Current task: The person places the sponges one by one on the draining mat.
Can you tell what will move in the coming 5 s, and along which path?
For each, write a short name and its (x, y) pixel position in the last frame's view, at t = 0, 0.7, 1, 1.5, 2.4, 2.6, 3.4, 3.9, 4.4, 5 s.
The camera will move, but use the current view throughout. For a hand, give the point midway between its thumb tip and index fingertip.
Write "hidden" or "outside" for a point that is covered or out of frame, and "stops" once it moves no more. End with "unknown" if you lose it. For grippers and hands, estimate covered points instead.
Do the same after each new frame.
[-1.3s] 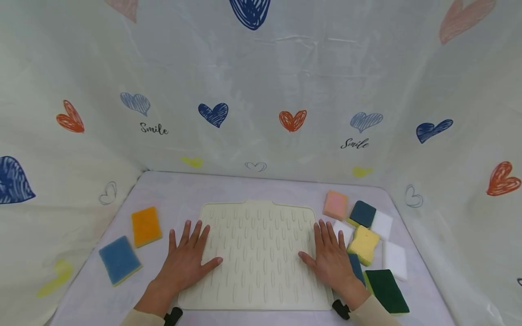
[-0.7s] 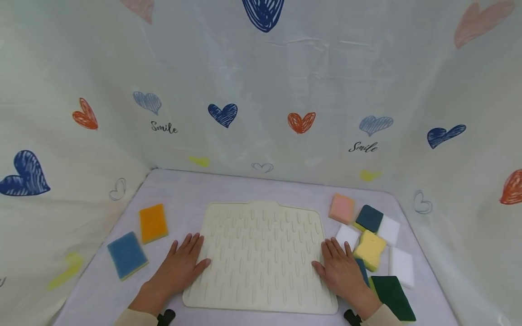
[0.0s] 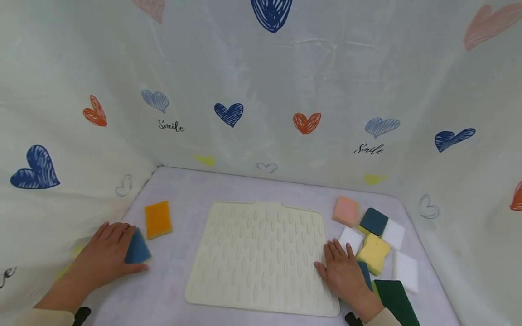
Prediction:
light blue scouring sponge: (134, 249) (133, 249) (133, 250) (140, 237) (205, 221) (215, 221) (221, 219) stops
left hand: (136, 253) (123, 257) (123, 257) (130, 244) (198, 221) (209, 221) (217, 221) (219, 220) (218, 220) (210, 209)

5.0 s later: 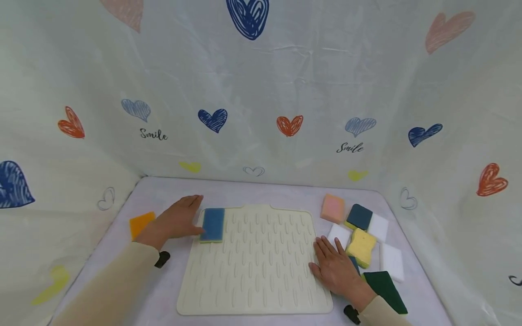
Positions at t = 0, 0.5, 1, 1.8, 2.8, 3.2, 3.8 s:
orange scouring sponge: (142, 225) (142, 225) (142, 225) (147, 230) (161, 214) (185, 209) (233, 214)
left hand: (198, 216) (149, 219) (137, 233) (134, 235) (149, 217) (175, 211) (225, 214)

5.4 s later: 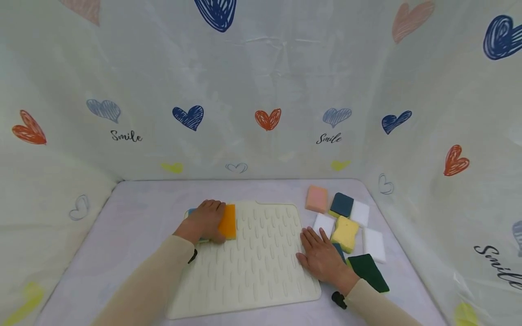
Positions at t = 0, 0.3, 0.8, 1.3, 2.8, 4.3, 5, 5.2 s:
left hand: (221, 222) (221, 223) (220, 223) (220, 223) (187, 213) (178, 253) stops

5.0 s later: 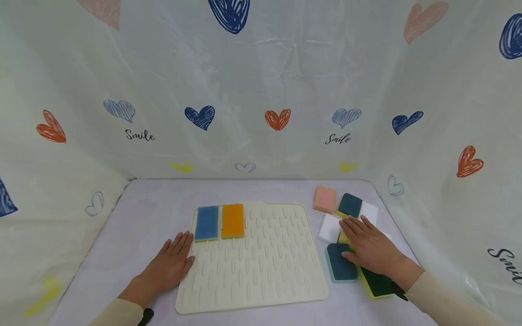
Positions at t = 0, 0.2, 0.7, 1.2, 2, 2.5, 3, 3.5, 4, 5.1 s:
dark green and yellow sponge: (378, 282) (378, 282) (378, 282) (378, 277) (346, 229) (315, 221) (283, 220) (261, 218) stops
right hand: (342, 242) (364, 252) (377, 282) (379, 280) (348, 233) (316, 225) (283, 223) (261, 220) (256, 219) (256, 219)

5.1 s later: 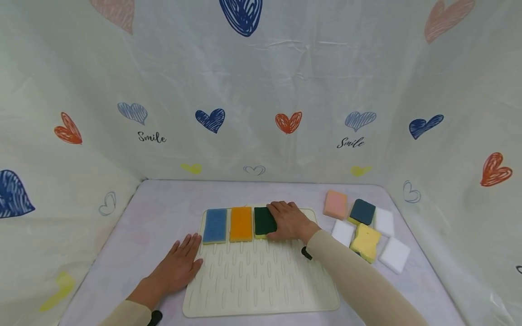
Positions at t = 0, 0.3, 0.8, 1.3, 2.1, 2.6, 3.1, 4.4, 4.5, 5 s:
teal and mint sponge: (353, 274) (353, 274) (353, 274) (353, 274) (353, 274) (353, 273) (353, 272) (324, 224) (321, 223) (303, 220)
right hand: (264, 223) (264, 222) (268, 221) (319, 227) (351, 271) (352, 275) (351, 275) (324, 227) (320, 225) (302, 222)

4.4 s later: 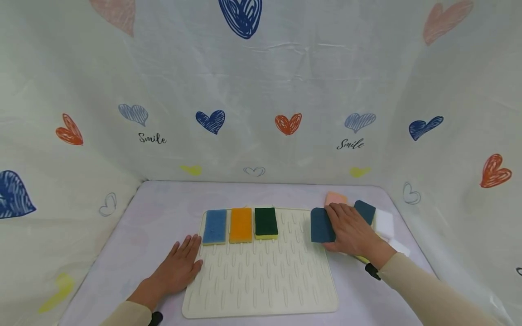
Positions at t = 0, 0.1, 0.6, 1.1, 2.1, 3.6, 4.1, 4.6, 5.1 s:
teal and mint sponge: (324, 225) (320, 224) (303, 221) (292, 220) stops
right hand: (323, 228) (320, 227) (302, 223) (291, 222) (287, 222) (336, 210) (337, 232) (342, 241) (341, 234)

